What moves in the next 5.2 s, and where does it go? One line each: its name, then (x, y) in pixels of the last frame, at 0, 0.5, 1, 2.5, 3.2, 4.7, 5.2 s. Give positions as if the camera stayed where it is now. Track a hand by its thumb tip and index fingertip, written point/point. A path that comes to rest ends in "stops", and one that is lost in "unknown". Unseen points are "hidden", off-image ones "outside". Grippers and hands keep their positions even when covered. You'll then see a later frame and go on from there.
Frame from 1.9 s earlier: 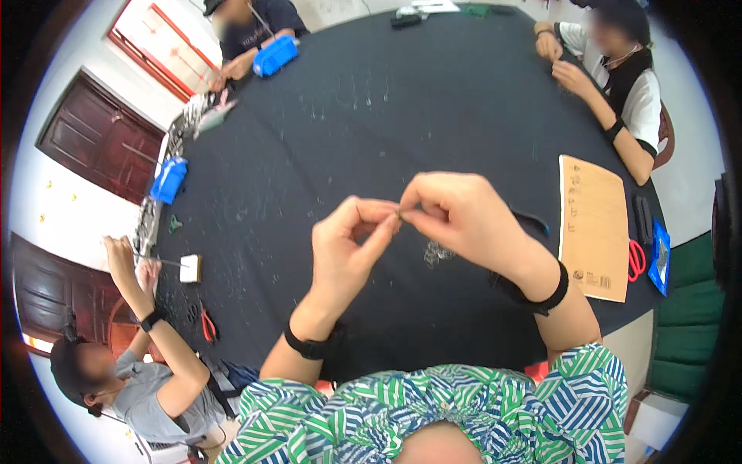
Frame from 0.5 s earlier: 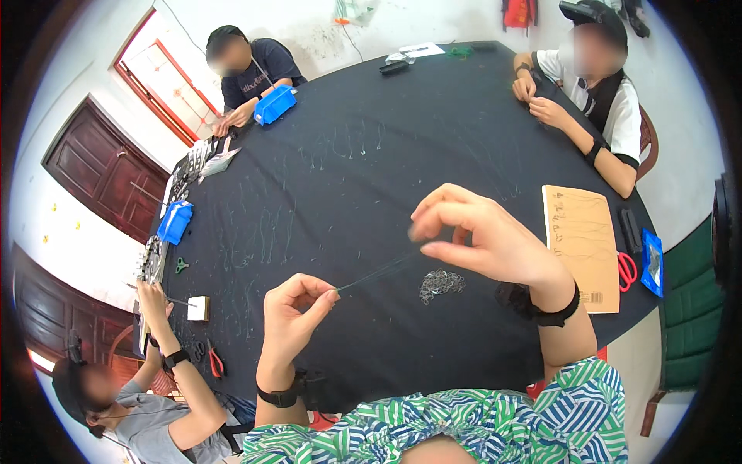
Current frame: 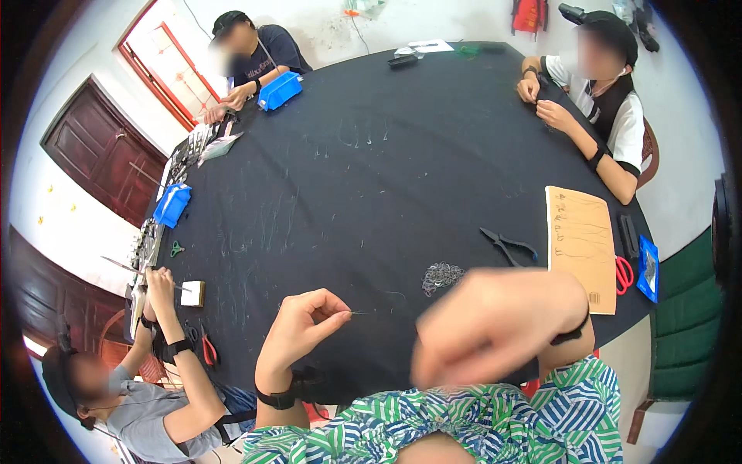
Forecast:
thin green fishing line with metal clip: (365, 312) (372, 312) (382, 300) (218, 247) (252, 305) hidden hidden
left hand: (346, 316)/(343, 314) (359, 316)/(356, 313) (362, 315)/(359, 312) (212, 251)/(210, 252) (253, 316)/(254, 319) (414, 307)/(417, 315) (415, 307)/(418, 317)
right hand: (449, 392)/(425, 382) (495, 458)/(479, 451) (498, 450)/(485, 433) (476, 426)/(478, 401) (472, 406)/(474, 376) (516, 194)/(517, 190) (515, 193)/(516, 192)

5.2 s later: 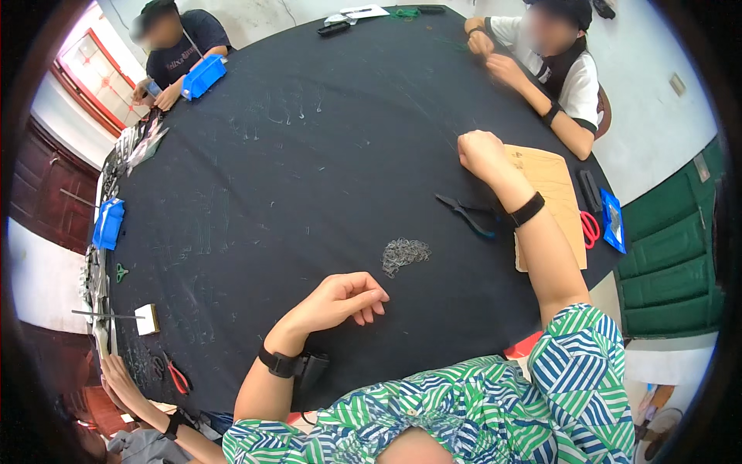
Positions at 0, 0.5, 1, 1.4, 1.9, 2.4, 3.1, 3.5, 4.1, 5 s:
thin green fishing line: (454, 125) (460, 134) (437, 189) (385, 297) (343, 264) (385, 263) (380, 257) (378, 256) stops
left hand: (379, 291)/(384, 300) (379, 288)/(383, 295) (359, 279)/(368, 278) (350, 308)/(361, 312) (260, 309)/(258, 304) (382, 267)/(380, 267) (373, 262)/(373, 262) (370, 260)/(372, 259) (363, 254)/(363, 255) (364, 256)/(363, 258)
right hand: (464, 153)/(465, 152) (467, 151)/(468, 150) (408, 250)/(411, 245) (415, 295)/(414, 285) (405, 245)/(408, 238) (400, 260)/(403, 252) (396, 254)/(396, 245) (390, 252)/(391, 245) (430, 216)/(429, 214) (414, 233)/(412, 231)

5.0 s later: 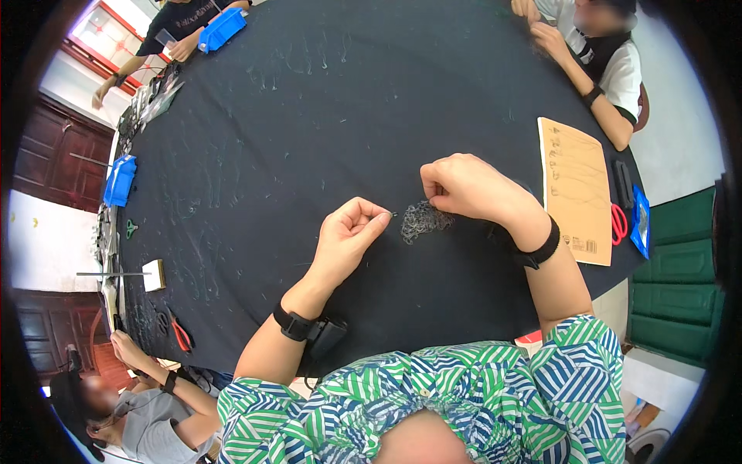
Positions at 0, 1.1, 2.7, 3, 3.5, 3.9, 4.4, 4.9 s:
thin green fishing line: (392, 215) (294, 266) (378, 206) (376, 203) (374, 202) (373, 202) (378, 216) (386, 212)
small metal fishing clip: (428, 202) (404, 204) (383, 207) (382, 204) (382, 204) (381, 200) (382, 218) (389, 213)
left hand: (382, 217)/(381, 219) (385, 208)/(386, 211) (371, 206)/(373, 211) (372, 206)/(371, 208) (370, 205)/(371, 206) (366, 204)/(369, 210) (375, 215)/(377, 220) (383, 210)/(385, 211)
right hand: (438, 198)/(437, 195) (418, 202)/(418, 198) (397, 206)/(400, 199) (391, 207)/(394, 207) (393, 205)/(398, 198) (395, 198)/(399, 193) (393, 221)/(397, 214) (400, 214)/(404, 209)

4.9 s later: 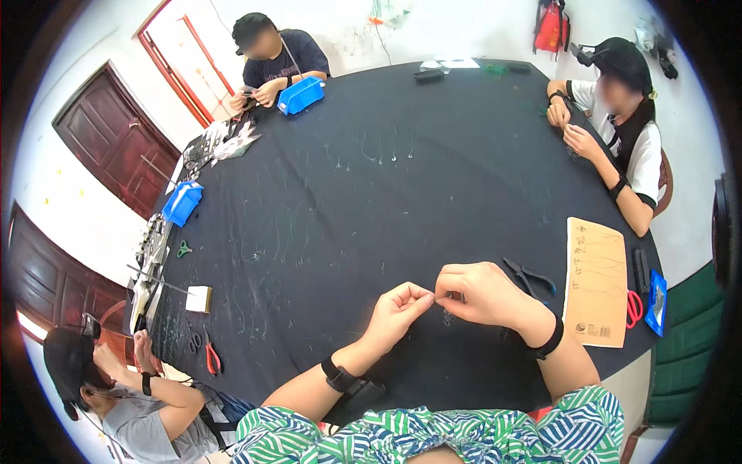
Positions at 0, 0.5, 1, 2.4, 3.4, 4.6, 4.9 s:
left hand: (430, 295)/(431, 296) (431, 300)/(432, 300) (431, 300)/(432, 300) (434, 302)/(435, 305) (433, 303)/(432, 306) (428, 306)/(426, 314) (429, 307)/(428, 312)

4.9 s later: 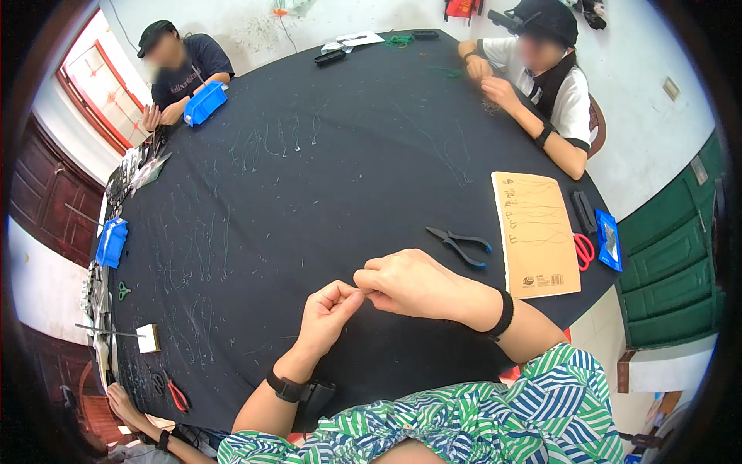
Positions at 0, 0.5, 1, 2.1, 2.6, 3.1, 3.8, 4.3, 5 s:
thin green fishing line: (363, 292) (365, 289) (360, 291) (351, 283) stops
right hand: (375, 296)/(376, 287) (375, 293)/(381, 284) (372, 305)/(369, 285) (363, 283)/(360, 274) (368, 282)/(368, 278) (365, 279)/(362, 272) stops

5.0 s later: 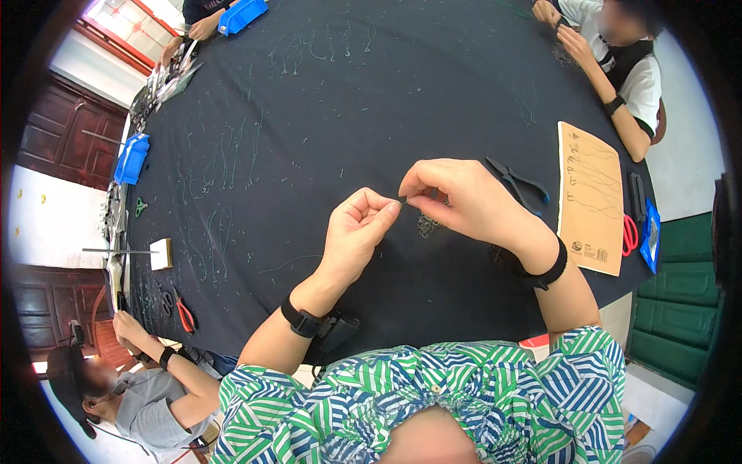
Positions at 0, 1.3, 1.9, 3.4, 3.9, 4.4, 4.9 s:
thin green fishing line: (400, 202) (462, 133) (462, 142) (431, 189) stops
small metal fishing clip: (403, 201) (402, 161) (418, 186) (431, 189) stops
left hand: (395, 206)/(393, 211) (391, 157)/(387, 165) (410, 185)/(403, 190) (419, 197)/(412, 191) (413, 192)/(406, 193) (415, 194)/(413, 190) (416, 193)/(413, 188)
right hand: (419, 200)/(417, 192) (540, 92)/(517, 90) (535, 84)/(515, 73) (458, 195)/(466, 188) (450, 193)/(457, 183) (459, 183)/(463, 177) (454, 188)/(456, 183)

